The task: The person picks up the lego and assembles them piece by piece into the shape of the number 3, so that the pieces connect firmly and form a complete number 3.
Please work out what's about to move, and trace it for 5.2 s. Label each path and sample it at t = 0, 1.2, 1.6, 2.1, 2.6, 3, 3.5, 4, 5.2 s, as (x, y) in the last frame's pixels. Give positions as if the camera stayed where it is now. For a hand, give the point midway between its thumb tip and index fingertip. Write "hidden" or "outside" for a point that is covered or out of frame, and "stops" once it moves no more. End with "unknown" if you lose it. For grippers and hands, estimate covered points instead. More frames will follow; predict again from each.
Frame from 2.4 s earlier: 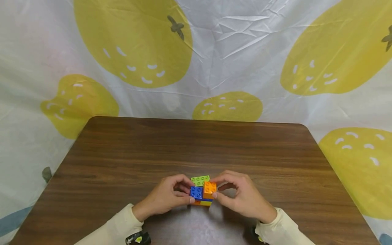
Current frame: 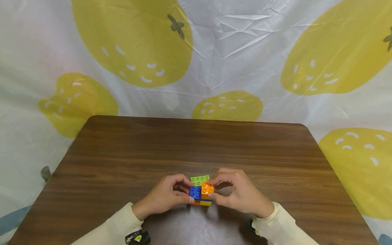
right hand: (209, 186) (211, 187) (211, 183) (212, 176) (211, 174) (210, 173) (209, 175) (209, 178) (205, 177)

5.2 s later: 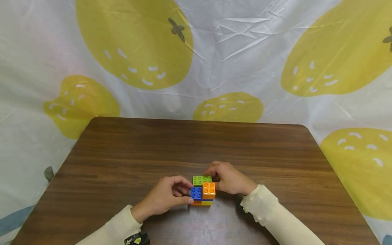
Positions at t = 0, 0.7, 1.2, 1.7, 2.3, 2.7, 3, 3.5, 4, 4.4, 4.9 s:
lime green flat lego plate: (202, 180) (204, 180) (205, 178) (206, 175) (207, 172) (209, 174) (209, 175) (207, 179) (204, 183) (204, 186) (202, 187)
right hand: (206, 179) (209, 179) (211, 176) (211, 173) (212, 172) (214, 173) (214, 174) (212, 179) (210, 182) (209, 184) (207, 185)

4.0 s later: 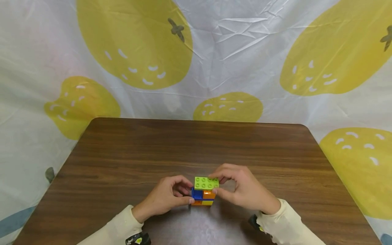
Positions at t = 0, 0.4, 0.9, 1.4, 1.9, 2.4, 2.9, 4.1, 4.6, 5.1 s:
right hand: (212, 181) (212, 184) (210, 184) (209, 184) (209, 185) (209, 186) (208, 185) (211, 185) (212, 186) (213, 189)

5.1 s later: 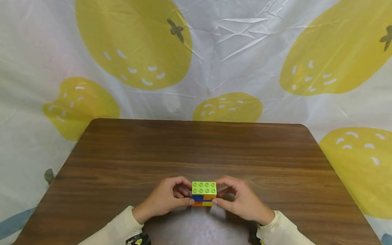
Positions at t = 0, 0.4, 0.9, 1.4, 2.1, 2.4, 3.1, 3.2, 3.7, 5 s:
orange square lego brick: (209, 197) (209, 197) (209, 197) (209, 196) (210, 192) (210, 190) (210, 183) (210, 181) (209, 177) (207, 172)
lime green flat lego plate: (204, 188) (204, 188) (204, 188) (205, 187) (205, 181) (205, 178) (205, 172) (205, 170) (204, 168) (202, 165)
blue, yellow and orange lego assembly: (203, 201) (203, 201) (203, 201) (203, 202) (203, 203) (203, 202) (204, 200) (204, 199) (205, 196) (204, 190)
left hand: (196, 191) (196, 192) (196, 191) (197, 191) (198, 188) (198, 186) (197, 179) (197, 178) (197, 176) (196, 172)
right hand: (212, 190) (212, 190) (212, 190) (212, 191) (213, 186) (214, 183) (215, 176) (215, 175) (215, 173) (213, 170)

